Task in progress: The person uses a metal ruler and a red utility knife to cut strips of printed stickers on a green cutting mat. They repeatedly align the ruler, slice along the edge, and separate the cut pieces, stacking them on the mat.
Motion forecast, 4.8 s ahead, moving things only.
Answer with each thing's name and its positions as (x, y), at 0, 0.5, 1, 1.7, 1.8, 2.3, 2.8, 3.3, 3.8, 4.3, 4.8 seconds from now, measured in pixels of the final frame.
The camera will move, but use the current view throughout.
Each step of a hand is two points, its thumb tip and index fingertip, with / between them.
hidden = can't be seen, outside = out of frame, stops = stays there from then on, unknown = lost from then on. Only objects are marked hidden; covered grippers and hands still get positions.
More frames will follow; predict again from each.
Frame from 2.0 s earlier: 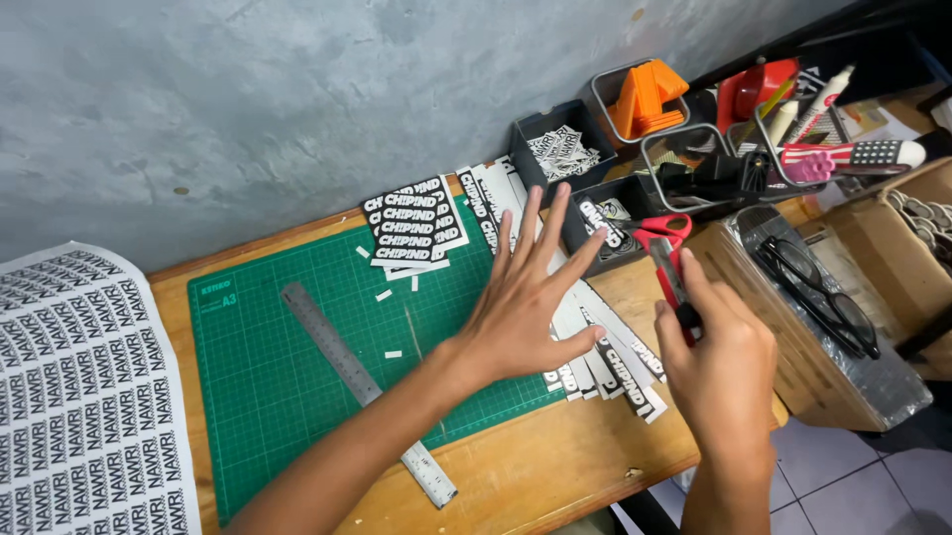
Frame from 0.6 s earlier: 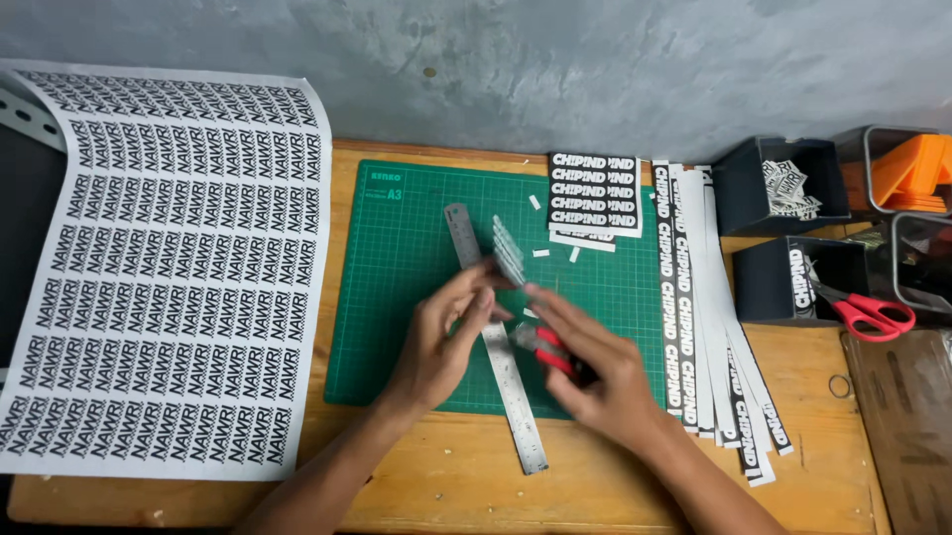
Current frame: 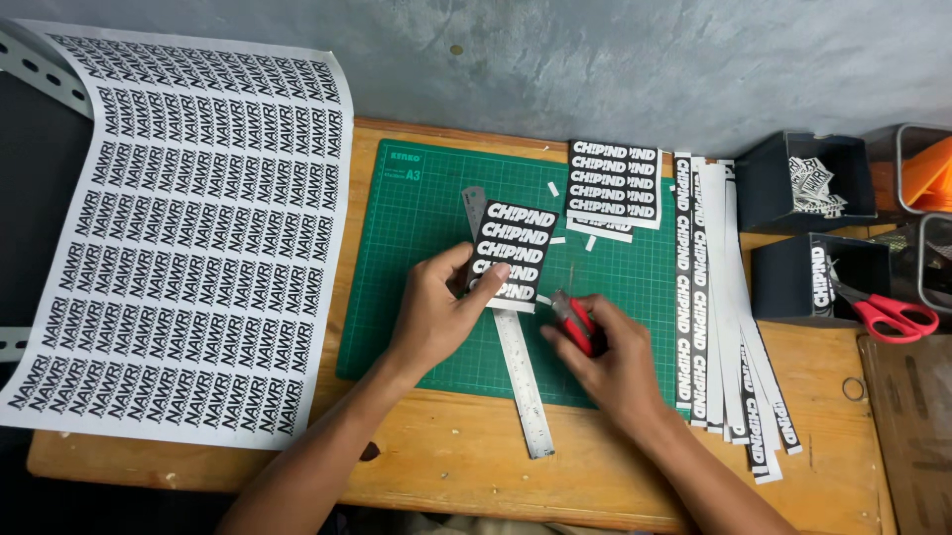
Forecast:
red utility knife: (576, 321) (570, 312) (558, 325) (556, 328) (556, 328) (555, 330) (577, 321) (638, 294) (612, 301) (603, 295) (600, 295)
metal ruler: (507, 321) (507, 321) (507, 321) (507, 321) (507, 321) (507, 321) (507, 321) (507, 321) (510, 317) (520, 314) (526, 316)
small black CHIPIND sticker sheet: (512, 254) (474, 238) (502, 265) (501, 265) (501, 265) (502, 265) (509, 254) (558, 292) (560, 317) (551, 314) (540, 319)
left hand: (506, 268)/(479, 293) (473, 254)/(465, 250) (493, 254)/(488, 270) (495, 256)/(489, 271) (495, 256)/(489, 271) (496, 255)/(490, 271) (493, 264)/(484, 263) (544, 313)/(523, 311) (486, 284)/(482, 243) (522, 334)/(523, 265) (536, 389)/(531, 260)
right hand: (547, 334)/(565, 319) (563, 332)/(583, 312) (544, 341)/(564, 325) (544, 343)/(561, 327) (544, 344)/(560, 328) (544, 345)/(559, 329) (549, 331)/(571, 328) (591, 298)/(622, 294) (590, 316)/(606, 301) (583, 313)/(601, 296) (581, 313)/(601, 298)

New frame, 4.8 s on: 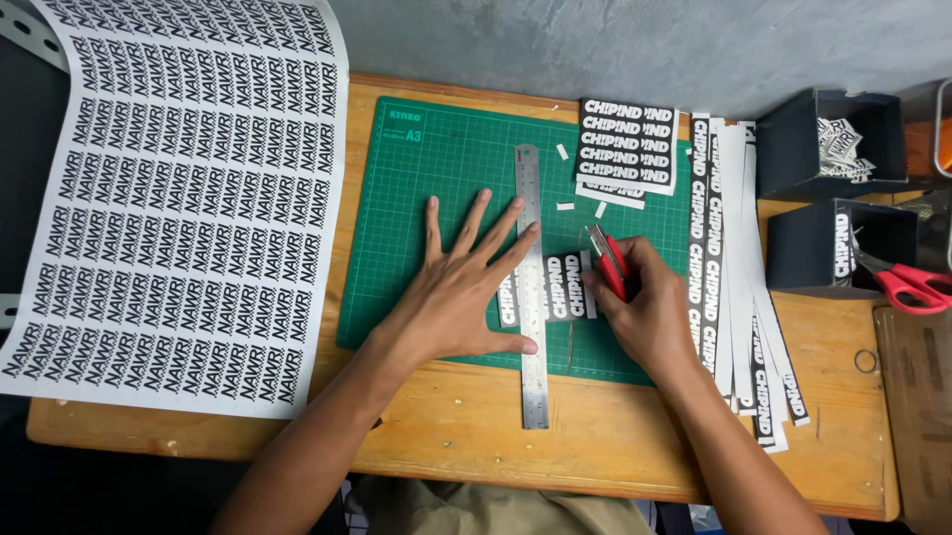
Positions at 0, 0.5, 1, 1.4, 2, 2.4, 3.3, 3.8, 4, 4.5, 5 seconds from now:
red utility knife: (608, 263) (591, 267) (593, 272) (585, 277) (589, 283) stops
metal ruler: (531, 285) (536, 285) (545, 280) stops
left hand: (542, 359)/(537, 226) (552, 353)/(537, 232) (567, 343)/(546, 229) (568, 342)/(547, 233) (567, 344)/(553, 238) stops
right hand: (588, 282)/(609, 266) (571, 286)/(590, 273) (572, 296)/(592, 276) (566, 299)/(586, 280) (567, 296)/(587, 287) stops

